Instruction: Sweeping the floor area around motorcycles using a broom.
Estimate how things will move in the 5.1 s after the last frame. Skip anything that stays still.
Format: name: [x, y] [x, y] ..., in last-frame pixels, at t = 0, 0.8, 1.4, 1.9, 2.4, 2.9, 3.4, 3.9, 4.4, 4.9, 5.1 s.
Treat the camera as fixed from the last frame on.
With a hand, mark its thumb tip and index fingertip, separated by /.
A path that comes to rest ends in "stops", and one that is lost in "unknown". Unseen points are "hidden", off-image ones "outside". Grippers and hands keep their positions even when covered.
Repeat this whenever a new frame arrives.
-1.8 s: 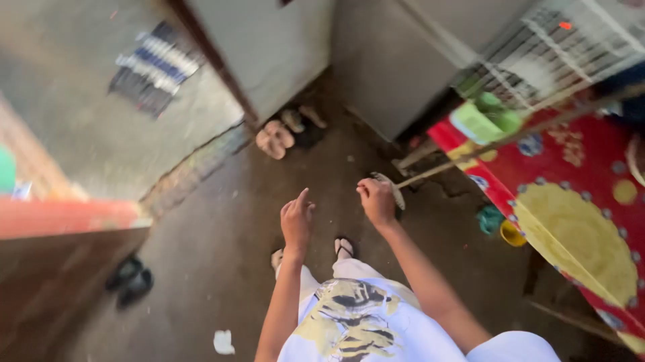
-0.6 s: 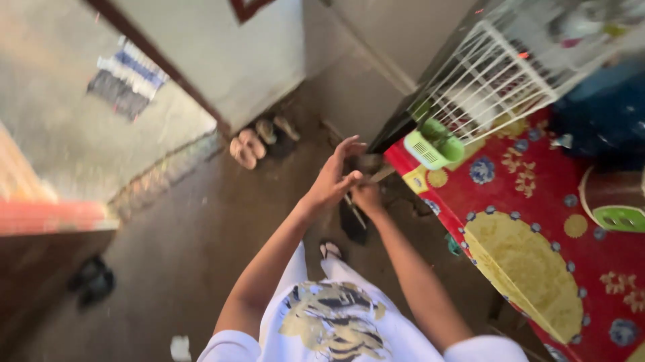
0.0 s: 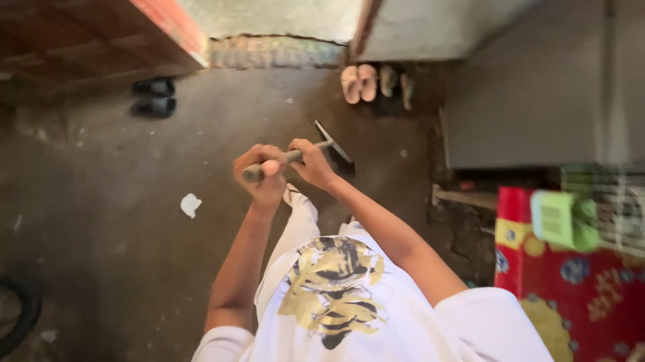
wooden-handled broom: [302, 153] [252, 124] [269, 117] [270, 131] [287, 126] [288, 110] [261, 112] [279, 153] [289, 204] [225, 122] [238, 142]
left hand: [278, 162]/[281, 162] [228, 221]/[245, 218] [284, 199]/[276, 197] [266, 198]/[261, 193] [280, 191]/[272, 185] [287, 184]/[278, 178] [226, 184]/[215, 174] [212, 190]/[204, 185] [236, 196]/[233, 201] [205, 185]/[192, 182] [217, 194]/[211, 192]
right hand: [289, 160]/[291, 152] [246, 150]/[260, 156] [272, 146]/[287, 158] [275, 144]/[283, 157] [295, 132]/[300, 144] [288, 110]/[297, 125] [254, 108]/[261, 126] [280, 139]/[280, 153] [291, 188]/[290, 196] [218, 116]/[232, 126] [241, 142]/[247, 155]

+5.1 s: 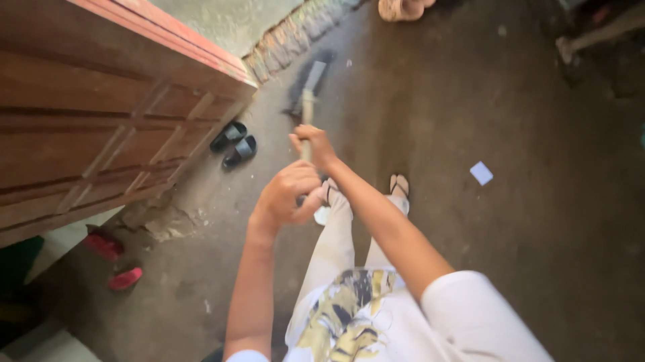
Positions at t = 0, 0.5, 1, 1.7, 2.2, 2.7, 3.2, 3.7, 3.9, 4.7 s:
wooden-handled broom: [306, 136] [308, 117] [350, 149] [394, 183] [366, 90] [408, 169] [402, 85] [434, 148] [444, 108] [460, 107]
left hand: [320, 191]/[314, 193] [309, 199]/[297, 199] [290, 189]/[284, 190] [360, 173]/[346, 187] [349, 148]/[339, 149] [368, 118]/[345, 122] [386, 129]/[376, 120] [420, 105]/[393, 102] [407, 128]/[389, 109] [425, 162]/[419, 145]
right hand: [293, 139]/[306, 147] [298, 111]/[306, 121] [333, 140]/[336, 145] [373, 167]/[375, 173] [343, 86]/[348, 95] [384, 152]/[385, 151] [381, 79]/[379, 90] [415, 134]/[413, 140] [431, 95]/[425, 98] [449, 85]/[441, 99]

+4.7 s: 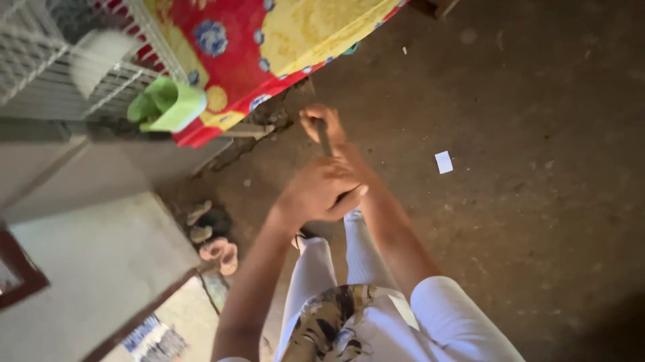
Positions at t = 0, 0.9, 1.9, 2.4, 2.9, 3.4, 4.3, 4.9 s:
wooden-handled broom: [321, 126] [300, 158] [362, 169] [288, 172] [396, 181] [352, 175] [340, 143] [378, 145]
white rectangular paper: [443, 162] [443, 162] [443, 162] [443, 162] [473, 151] [572, 179] stops
left hand: [364, 191]/[348, 193] [337, 212]/[326, 213] [352, 239]/[330, 238] [293, 256]/[279, 256] [346, 217]/[333, 224] [360, 254]/[334, 246] [375, 220]/[353, 217] [338, 175]/[327, 183]
right hand: [303, 116]/[315, 124] [285, 154]/[293, 163] [346, 165]/[348, 172] [267, 170]/[274, 170] [375, 175]/[387, 180] [339, 163]/[345, 180] [325, 132]/[331, 147] [352, 145]/[354, 144]

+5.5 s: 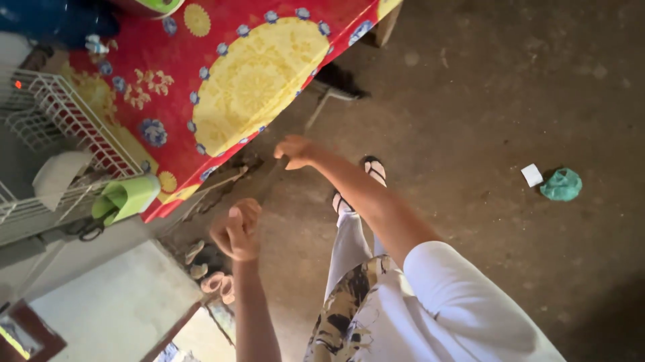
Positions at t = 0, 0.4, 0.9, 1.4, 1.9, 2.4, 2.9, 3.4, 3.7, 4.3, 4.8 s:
wooden-handled broom: [292, 151] [288, 161] [320, 168] [348, 172] [317, 136] [376, 152] [374, 147] [397, 162] [380, 168] [367, 183] [363, 146]
left hand: [231, 211]/[243, 230] [273, 212]/[271, 227] [250, 246]/[252, 254] [369, 241]/[345, 247] [358, 201]/[339, 205] [353, 224]/[329, 224] [352, 206]/[329, 211] [384, 221]/[362, 221] [323, 209]/[310, 216] [355, 247]/[338, 248] [369, 212]/[339, 215]
right hand: [284, 166]/[279, 158] [272, 171]/[276, 166] [299, 171]/[293, 163] [337, 166]/[342, 175] [305, 121]/[310, 139] [356, 150]/[365, 156] [356, 150]/[361, 151] [380, 162]/[391, 164] [363, 168]/[361, 157] [349, 187]/[344, 173] [346, 143]/[350, 142]

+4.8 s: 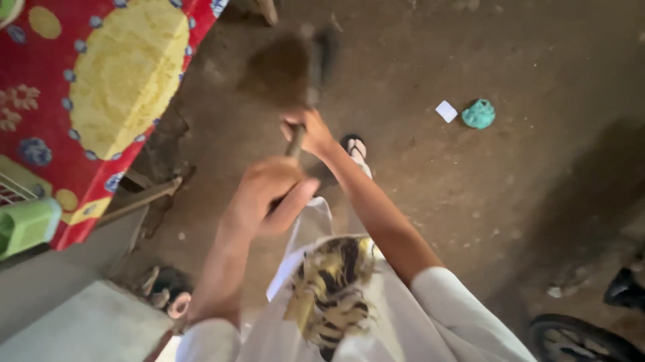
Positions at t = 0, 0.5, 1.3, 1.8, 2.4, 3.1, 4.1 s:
wooden-handled broom: [300, 129] [368, 132] [372, 112] [310, 87] [263, 96] [272, 93] [298, 116]
left hand: [312, 184]/[286, 197] [354, 162]/[342, 170] [356, 133]/[338, 136] [350, 177]/[323, 176] [316, 161]/[287, 182] [325, 135]/[306, 149] [293, 198]/[282, 205]
right hand: [291, 135]/[294, 133] [349, 135]/[355, 138] [360, 114]/[362, 121] [289, 100]/[301, 107] [248, 128]/[258, 127] [251, 107]/[258, 106] [278, 141]/[280, 139]

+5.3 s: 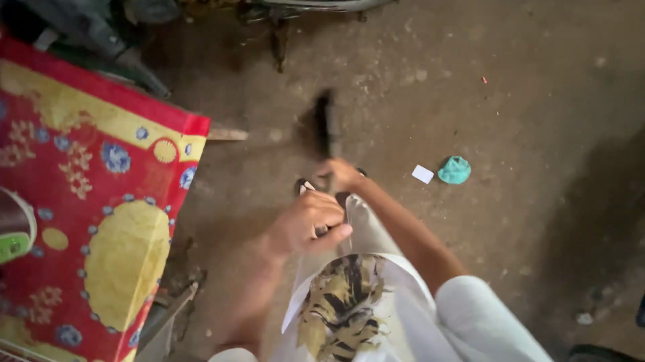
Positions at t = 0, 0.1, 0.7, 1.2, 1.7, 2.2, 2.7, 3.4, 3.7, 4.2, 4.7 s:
wooden-handled broom: [331, 169] [357, 173] [327, 114] [350, 140] [375, 156] [282, 132] [371, 137] [398, 353] [286, 335] outside outside
white rectangular paper: [422, 174] [422, 174] [422, 174] [422, 174] [422, 174] [422, 174] [422, 174] [422, 174] [422, 174] outside hidden
left hand: [348, 230]/[323, 230] [347, 219]/[326, 224] [383, 166]/[368, 173] [353, 239]/[322, 233] [334, 200]/[316, 195] [304, 188]/[277, 182] [332, 174]/[315, 171] [384, 351]/[368, 337] [256, 307]/[254, 288] outside outside
right hand: [322, 185]/[328, 180] [351, 186]/[344, 177] [319, 105]/[310, 112] [324, 148]/[327, 145] [353, 156]/[356, 152] [257, 139]/[260, 141] [354, 133]/[358, 130] [389, 327]/[391, 330] [300, 297]/[297, 306] outside outside

